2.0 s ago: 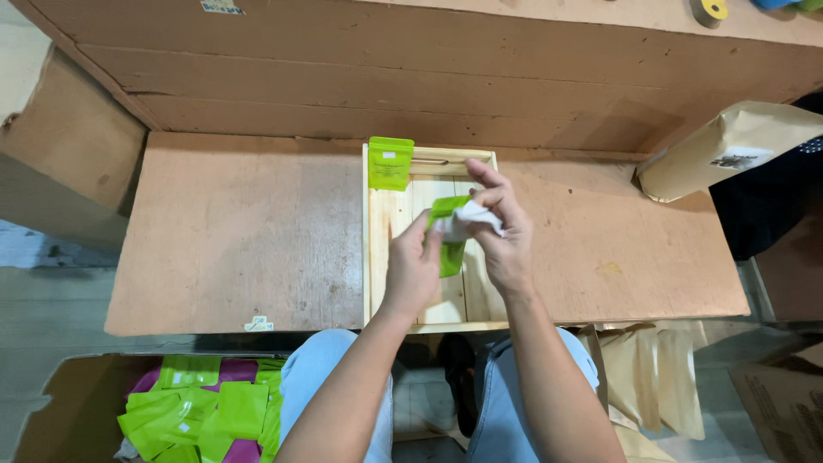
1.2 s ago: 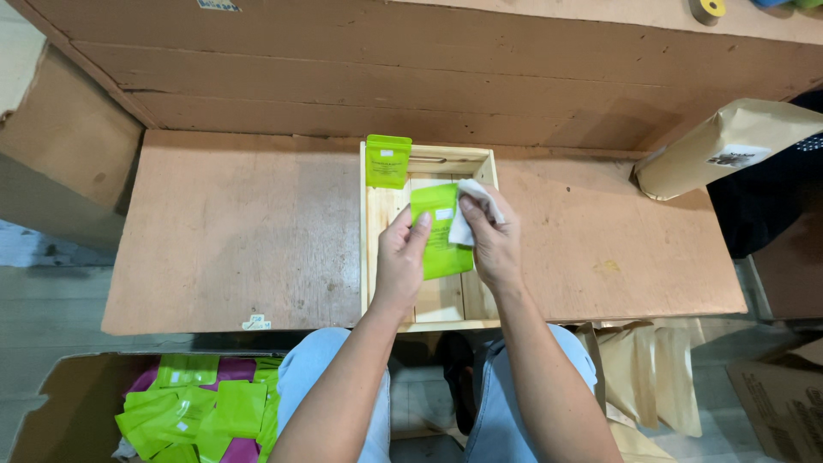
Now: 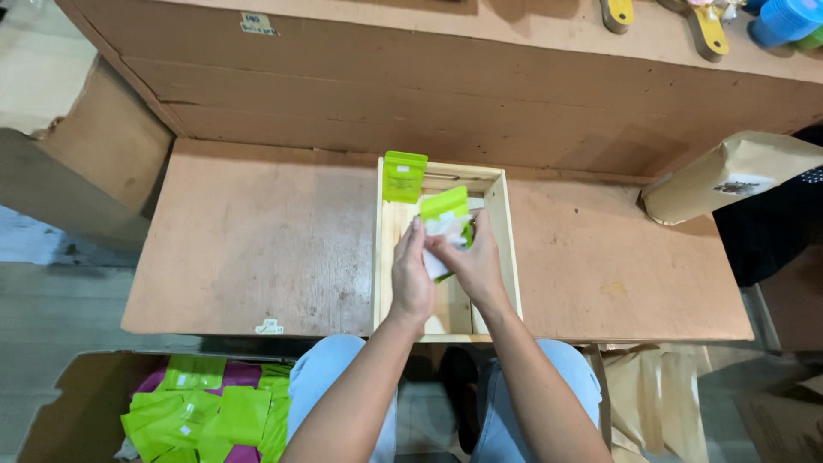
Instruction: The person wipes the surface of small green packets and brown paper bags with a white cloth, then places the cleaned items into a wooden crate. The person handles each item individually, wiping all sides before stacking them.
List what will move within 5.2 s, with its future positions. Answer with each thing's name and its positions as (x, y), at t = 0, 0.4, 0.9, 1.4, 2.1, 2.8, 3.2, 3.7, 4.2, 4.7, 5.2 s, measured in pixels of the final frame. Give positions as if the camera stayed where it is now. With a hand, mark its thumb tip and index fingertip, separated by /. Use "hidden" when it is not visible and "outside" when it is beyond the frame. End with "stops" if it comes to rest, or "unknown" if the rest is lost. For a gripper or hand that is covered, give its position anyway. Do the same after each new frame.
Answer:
small green packet: (445, 219) (439, 214) (422, 214) (430, 223) (417, 222) (413, 212) (433, 218) (463, 266) (450, 245) (432, 223) (438, 231)
white cloth: (441, 244) (443, 242) (459, 248) (460, 241) (447, 255) (431, 268) (456, 243) (463, 232) (478, 227) (445, 264) (468, 245)
left hand: (418, 217)/(440, 213) (417, 216)/(432, 207) (409, 207)/(415, 194) (436, 215)/(434, 207) (418, 208)/(416, 202) (403, 220)/(413, 213) (420, 215)/(441, 208) (441, 216)/(468, 231) (432, 221)/(457, 215) (404, 216)/(421, 206) (419, 215)/(437, 207)
right hand: (425, 238)/(456, 220) (421, 247)/(450, 229) (435, 245)/(442, 237) (445, 237)/(450, 234) (431, 255)/(440, 234) (433, 265)/(422, 259) (442, 234)/(466, 202) (444, 232)/(479, 216) (458, 217)/(457, 206) (424, 274)/(448, 195) (455, 235)/(456, 219)

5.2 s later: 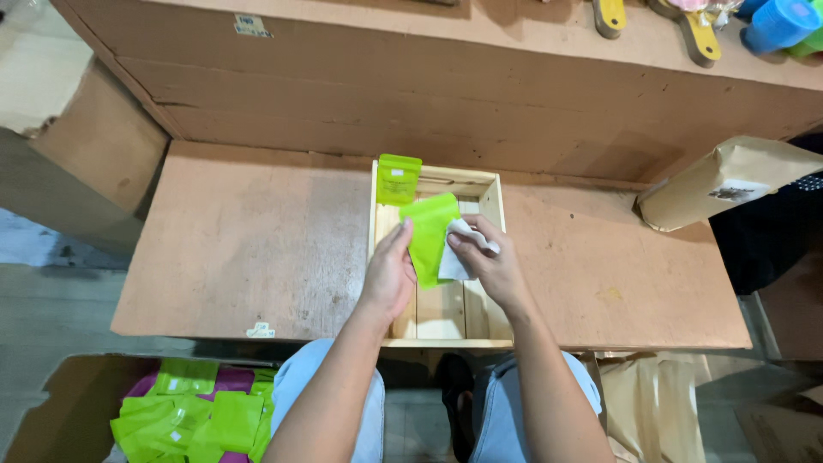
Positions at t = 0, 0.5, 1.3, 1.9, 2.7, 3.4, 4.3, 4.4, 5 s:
small green packet: (431, 235) (437, 220) (458, 270) (435, 238) (433, 232) (463, 264) (442, 257) (438, 253) (397, 185)
white cloth: (460, 250) (435, 251) (476, 247) (467, 271) (464, 271) (481, 264) (468, 270) (462, 269) (413, 209)
left hand: (411, 219)/(430, 211) (414, 222)/(432, 216) (445, 239)/(462, 238) (409, 219)/(416, 210) (406, 227)/(411, 210) (459, 249)/(463, 245) (436, 238)/(437, 228) (431, 237)/(428, 224) (367, 212)/(352, 203)
right hand: (447, 240)/(448, 223) (416, 267)/(450, 209) (479, 227)/(475, 233) (471, 251)/(470, 243) (471, 264)/(463, 252) (473, 247)/(487, 241) (451, 249)/(461, 233) (448, 244)/(454, 237) (415, 194)/(418, 185)

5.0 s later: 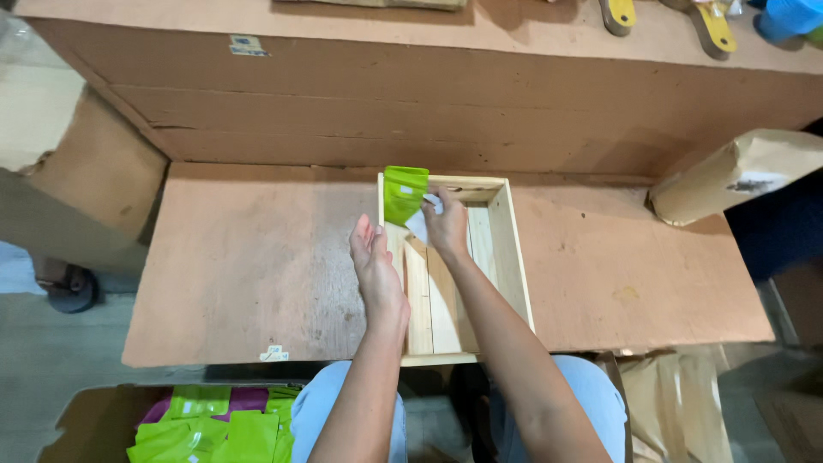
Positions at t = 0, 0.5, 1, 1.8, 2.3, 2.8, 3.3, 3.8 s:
white cloth: (422, 219) (464, 235) (670, 397) (639, 390) (623, 386) hidden hidden hidden
brown paper bag: hidden (626, 409) (626, 409) (582, 385) (598, 406) outside (697, 357) (611, 315)
left hand: (378, 230)/(361, 219) (452, 258)/(442, 234) (611, 359)/(610, 368) (556, 341)/(555, 314) (505, 321)/(508, 297) (561, 343)/(567, 307) (654, 340)/(692, 311) (613, 307)/(631, 286)
right hand: (422, 203)/(425, 193) (482, 218)/(473, 208) (688, 400)/(694, 390) (596, 396)/(596, 400) (604, 399)/(604, 415) (655, 444)/(667, 454) (706, 326)/(732, 330) (608, 278)/(626, 270)

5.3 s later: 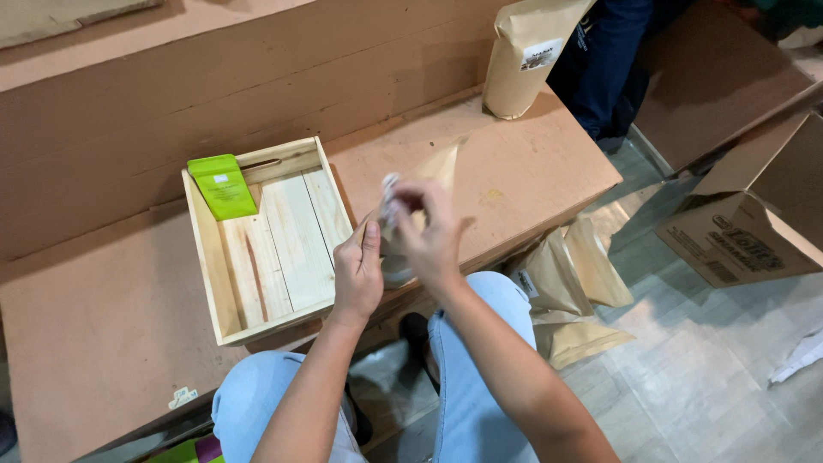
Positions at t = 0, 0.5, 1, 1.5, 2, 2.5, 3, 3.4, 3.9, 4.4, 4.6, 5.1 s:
white cloth: (391, 199) (409, 212) (401, 265) (393, 257) (399, 256) (443, 212) (453, 170) (446, 187) (435, 229) (426, 264) (425, 267) (416, 272)
brown paper bag: (424, 199) (411, 199) (412, 212) (414, 211) (417, 212) (414, 213) (415, 213) (413, 211) (414, 206) stops
left hand: (370, 218)/(395, 206) (370, 225)/(391, 226) (387, 242)/(368, 203) (375, 241)/(377, 207) (375, 237)/(384, 210) (407, 243)/(379, 205) (408, 242)/(383, 207) stops
right hand: (391, 202)/(393, 188) (407, 215)/(409, 208) (402, 271)/(395, 258) (391, 280)/(396, 246) (399, 280)/(395, 256) (435, 238)/(442, 209) (453, 189)/(455, 168) (451, 184)/(442, 176) (442, 205)/(428, 223) (436, 248)/(422, 256) (434, 257)/(417, 267) (417, 270)/(414, 269)

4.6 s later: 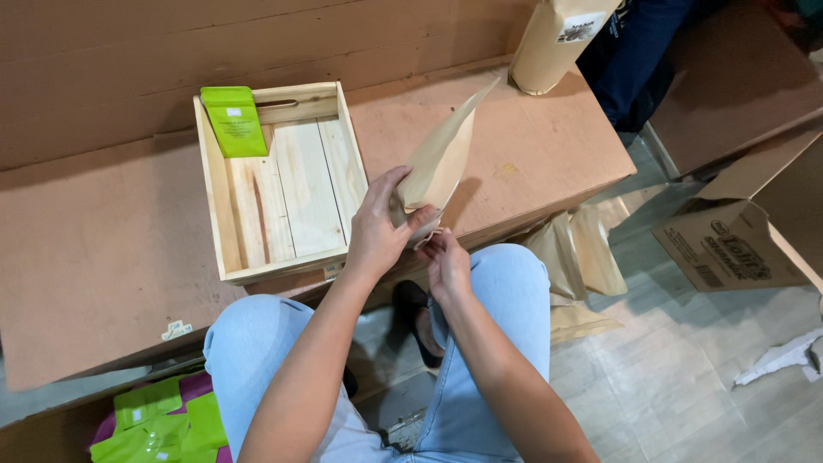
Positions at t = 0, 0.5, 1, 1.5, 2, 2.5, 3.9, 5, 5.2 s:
white cloth: (435, 235) (424, 239) (420, 234) (429, 222) (456, 192) (470, 143) (460, 199) (425, 217) (428, 216)
left hand: (438, 207)/(411, 167) (435, 207)/(410, 167) (434, 207)/(410, 167) (428, 202)/(408, 167) (426, 201)/(409, 167) (428, 202)/(408, 169) (415, 204)/(412, 166) (406, 200)/(408, 165) (415, 210)/(408, 165)
right hand: (445, 226)/(426, 234) (426, 237)/(422, 236) (419, 247)/(415, 241) (426, 238)/(428, 225) (456, 193)/(462, 178) (480, 140)/(471, 124) (450, 211)/(451, 206) (415, 237)/(415, 216) (411, 239)/(414, 215)

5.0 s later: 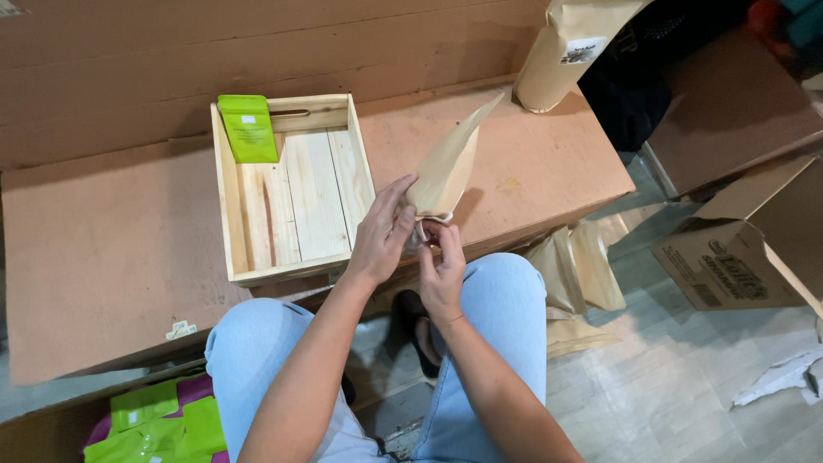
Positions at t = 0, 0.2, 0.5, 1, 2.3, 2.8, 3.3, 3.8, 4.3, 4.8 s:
white cloth: (431, 223) (434, 222) (432, 219) (445, 218) (480, 147) (458, 197) (443, 243) (396, 248) (399, 219) (397, 230)
brown paper bag: (446, 171) (446, 170) (445, 169) (445, 169) (438, 172) (427, 184) (427, 184) (427, 184) (438, 174) (435, 174)
wooden crate: (293, 189) (293, 189) (293, 189) (293, 189) (293, 189) (294, 189) (281, 187) (267, 190) stops
left hand: (415, 203)/(416, 171) (423, 214)/(416, 171) (419, 210)/(416, 174) (434, 213)/(417, 175) (441, 232)/(412, 173) (368, 256)/(383, 218) (352, 263)/(363, 238) (401, 255)/(394, 231) (406, 230)/(394, 206) (406, 245)/(388, 218)
right hand: (421, 242)/(421, 221) (417, 243)/(420, 219) (414, 237)/(421, 218) (449, 223)/(445, 220) (480, 153)/(479, 146) (452, 201)/(454, 192) (450, 247)/(454, 238) (420, 255)/(426, 244) (474, 154)/(467, 149) (463, 167)/(456, 180)

